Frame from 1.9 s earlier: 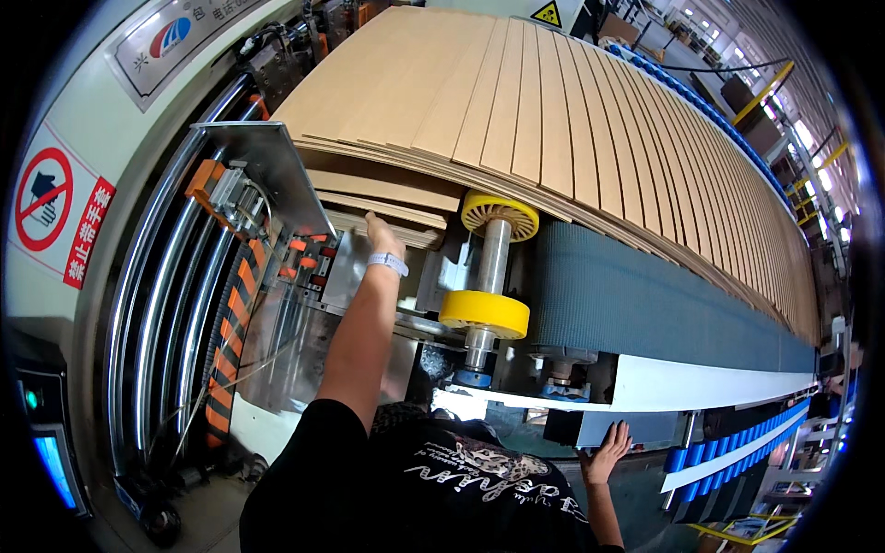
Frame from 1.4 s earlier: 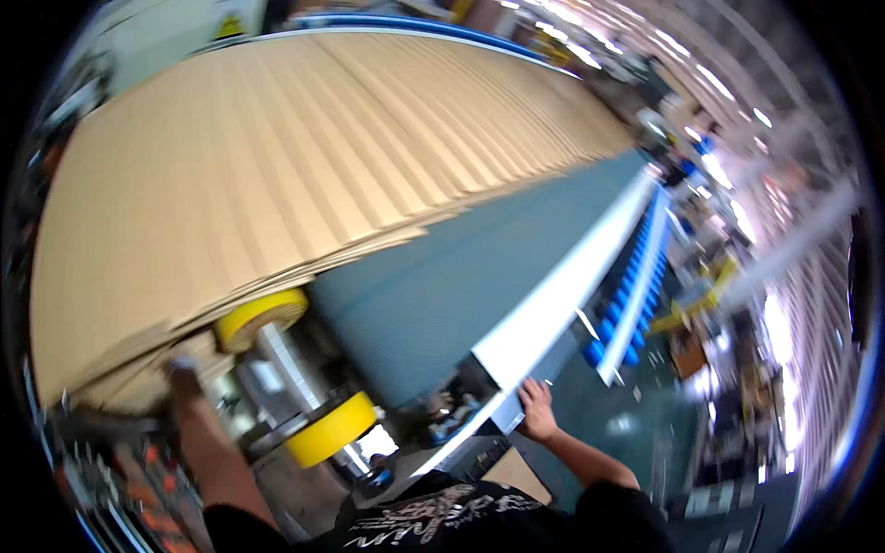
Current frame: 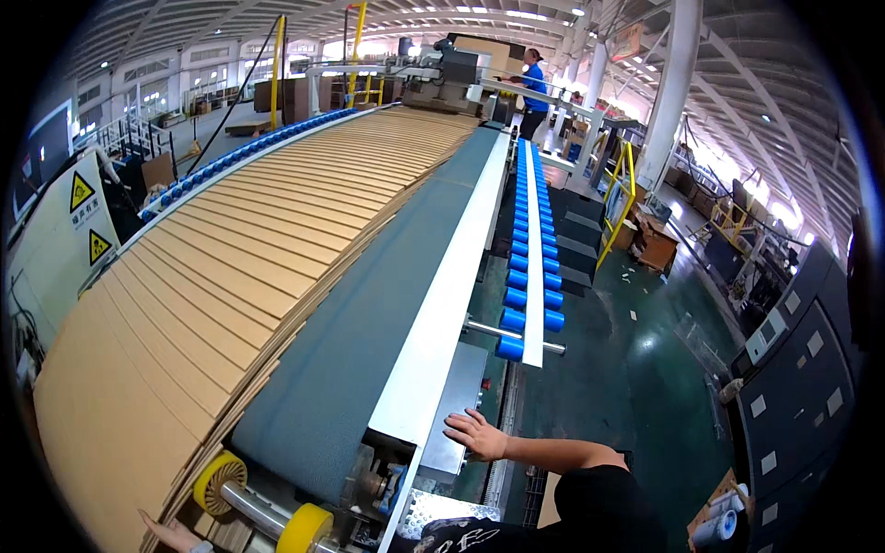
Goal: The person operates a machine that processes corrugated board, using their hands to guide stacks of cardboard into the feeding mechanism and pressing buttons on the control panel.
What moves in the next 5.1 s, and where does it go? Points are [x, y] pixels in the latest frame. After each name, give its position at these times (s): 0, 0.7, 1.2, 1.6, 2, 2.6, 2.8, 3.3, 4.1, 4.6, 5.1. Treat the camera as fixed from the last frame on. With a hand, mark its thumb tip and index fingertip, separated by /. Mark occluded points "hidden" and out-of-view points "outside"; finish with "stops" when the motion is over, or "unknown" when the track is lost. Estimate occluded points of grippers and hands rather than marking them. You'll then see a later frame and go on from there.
overlapping stack of brown corrugated cardboard sheets: [194, 304] [175, 314] [188, 307] [165, 354] [165, 354] [112, 450] [157, 362] [162, 337] [215, 267] [228, 249] [178, 331]
left hand: [140, 511]/[142, 501] [160, 546]/[168, 548] outside outside outside outside outside/[178, 551] outside [180, 522]/[194, 513] [202, 504]/[208, 494] [190, 497]/[194, 479]
right hand: [470, 455]/[447, 430] [460, 457]/[436, 429] [388, 281]/[372, 221] [333, 403]/[309, 382] [437, 469]/[416, 442] [451, 458]/[423, 438] [456, 444]/[424, 433] [468, 455]/[430, 442] [488, 388]/[456, 368] [490, 362]/[462, 345] [491, 361]/[467, 338]

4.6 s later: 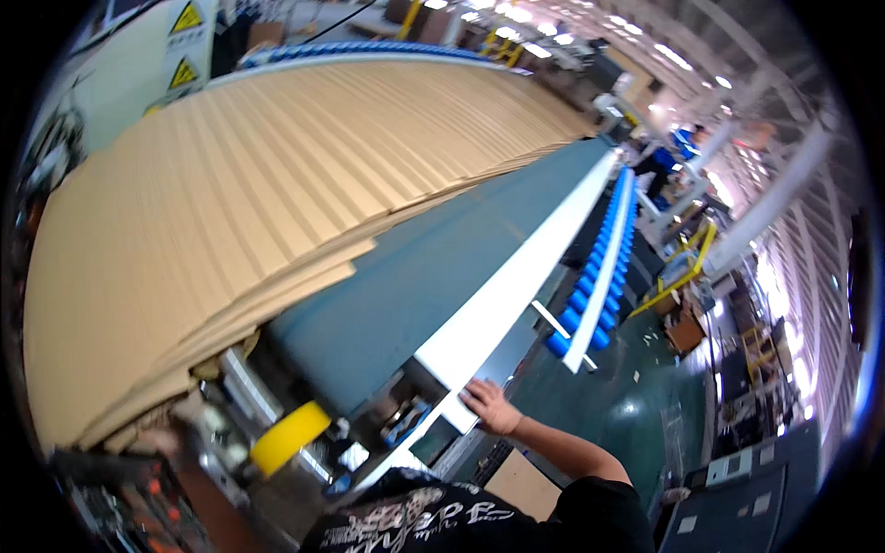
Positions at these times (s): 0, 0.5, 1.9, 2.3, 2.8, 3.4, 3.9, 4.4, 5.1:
overlapping stack of brown corrugated cardboard sheets: [228, 200] [139, 287] [137, 268] [137, 255] [132, 271] [241, 198] [220, 198] [232, 200] [172, 246]
left hand: [140, 417]/[150, 406] [125, 422]/[135, 405] [116, 405]/[115, 379] [125, 396]/[135, 375] [125, 400]/[131, 385] [119, 400]/[137, 395] [124, 411]/[135, 390] [143, 385]/[146, 361] [150, 380]/[146, 347]
right hand: [480, 421]/[462, 394] [482, 420]/[471, 390] [489, 411]/[484, 382] [482, 418]/[471, 388] [483, 420]/[473, 392] [478, 418]/[461, 393] [484, 420]/[466, 394] [496, 404]/[482, 377] [492, 408]/[483, 378]

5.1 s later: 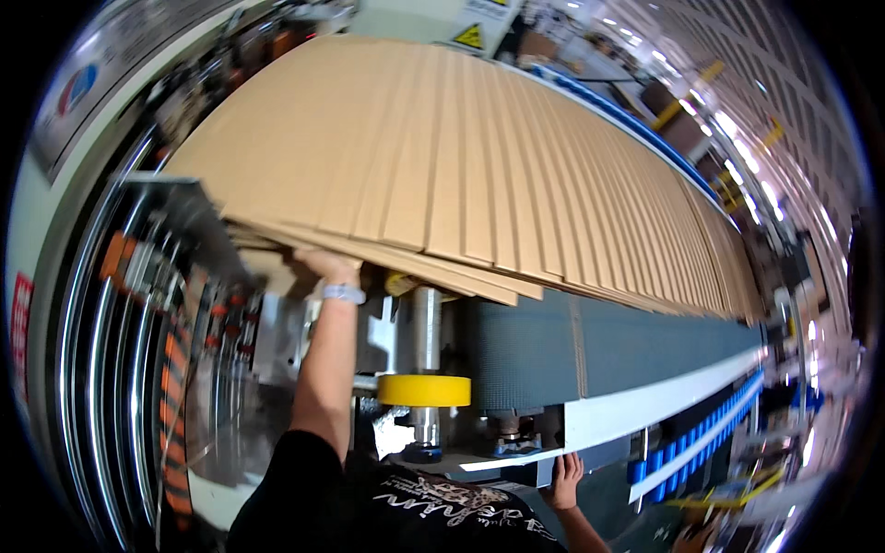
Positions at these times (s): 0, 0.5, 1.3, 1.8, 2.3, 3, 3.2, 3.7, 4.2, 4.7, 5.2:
overlapping stack of brown corrugated cardboard sheets: [422, 159] [421, 171] [405, 164] [370, 155] [365, 152] [377, 163] [382, 169] [428, 171] [387, 147] [391, 147] [413, 161]
left hand: [294, 242]/[311, 215] [289, 259]/[304, 230] [291, 252]/[299, 248] [318, 248]/[309, 248] [334, 260]/[326, 258] [289, 264]/[301, 266] [267, 250]/[288, 246] [269, 216]/[287, 213] [277, 229]/[290, 226] [251, 246]/[274, 228] [295, 292]/[301, 291]
right hand: [543, 482]/[560, 453] [548, 478]/[565, 450] [547, 477]/[563, 448] [565, 475]/[567, 455] [565, 475]/[567, 454] [565, 476]/[568, 459] [562, 481]/[569, 460] [551, 482]/[565, 455] [554, 486]/[566, 457] [565, 476]/[568, 457] [551, 483]/[567, 455]

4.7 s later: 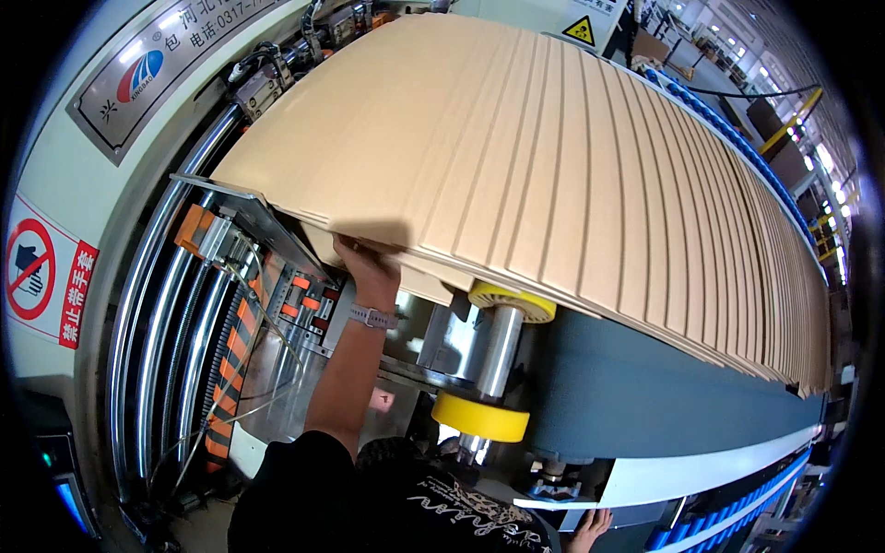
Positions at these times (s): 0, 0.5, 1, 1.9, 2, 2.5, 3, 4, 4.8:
overlapping stack of brown corrugated cardboard sheets: [498, 152] [517, 161] [529, 165] [530, 160] [510, 150] [509, 142] [518, 149] [516, 145] [530, 152]
left hand: [337, 234]/[363, 219] [377, 285]/[383, 283] [383, 320]/[389, 317] [375, 262]/[388, 252] [388, 261]/[390, 256] [393, 204]/[402, 202] [350, 261]/[370, 255] [386, 232]/[409, 211] [388, 228]/[386, 231]

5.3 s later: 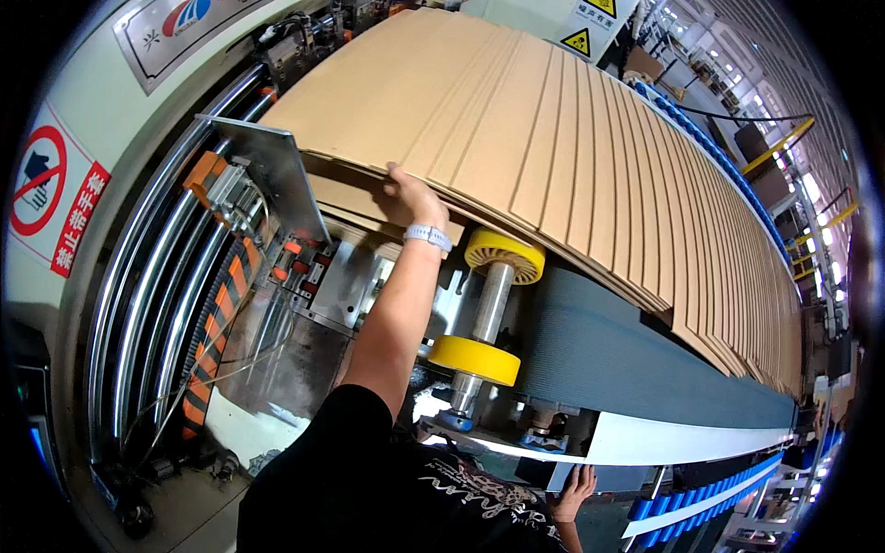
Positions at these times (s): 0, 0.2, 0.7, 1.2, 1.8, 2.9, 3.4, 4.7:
overlapping stack of brown corrugated cardboard sheets: [512, 124] [513, 133] [512, 145] [502, 157] [484, 189] [466, 197] [453, 191] [493, 127]
left hand: [389, 165]/[392, 176] [363, 162]/[381, 151] [375, 199]/[380, 195] [379, 249]/[389, 244] [351, 285]/[372, 286] [375, 227]/[358, 224] [399, 215]/[372, 201] [416, 170]/[409, 169]
right hand: [553, 491]/[579, 468] [553, 489]/[578, 468] [552, 489]/[576, 468] [552, 493]/[575, 470] [554, 505]/[579, 486] [587, 511]/[609, 501] [593, 507]/[621, 499] [553, 489]/[581, 468]

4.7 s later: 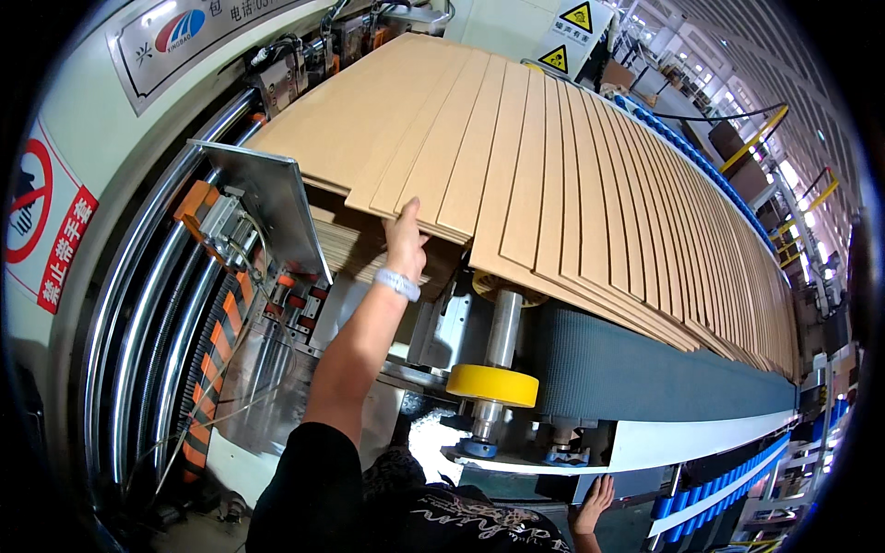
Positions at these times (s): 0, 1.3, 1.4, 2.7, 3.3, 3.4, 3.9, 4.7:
overlapping stack of brown corrugated cardboard sheets: [484, 152] [529, 172] [538, 183] [505, 148] [501, 153] [498, 156] [524, 173] [584, 194]
left hand: [415, 199]/[407, 199] [516, 265]/[475, 232] [542, 290]/[534, 241] [419, 202]/[383, 192] [376, 183]/[389, 190] [376, 191]/[389, 198] [421, 263]/[427, 266] [401, 313]/[409, 313]

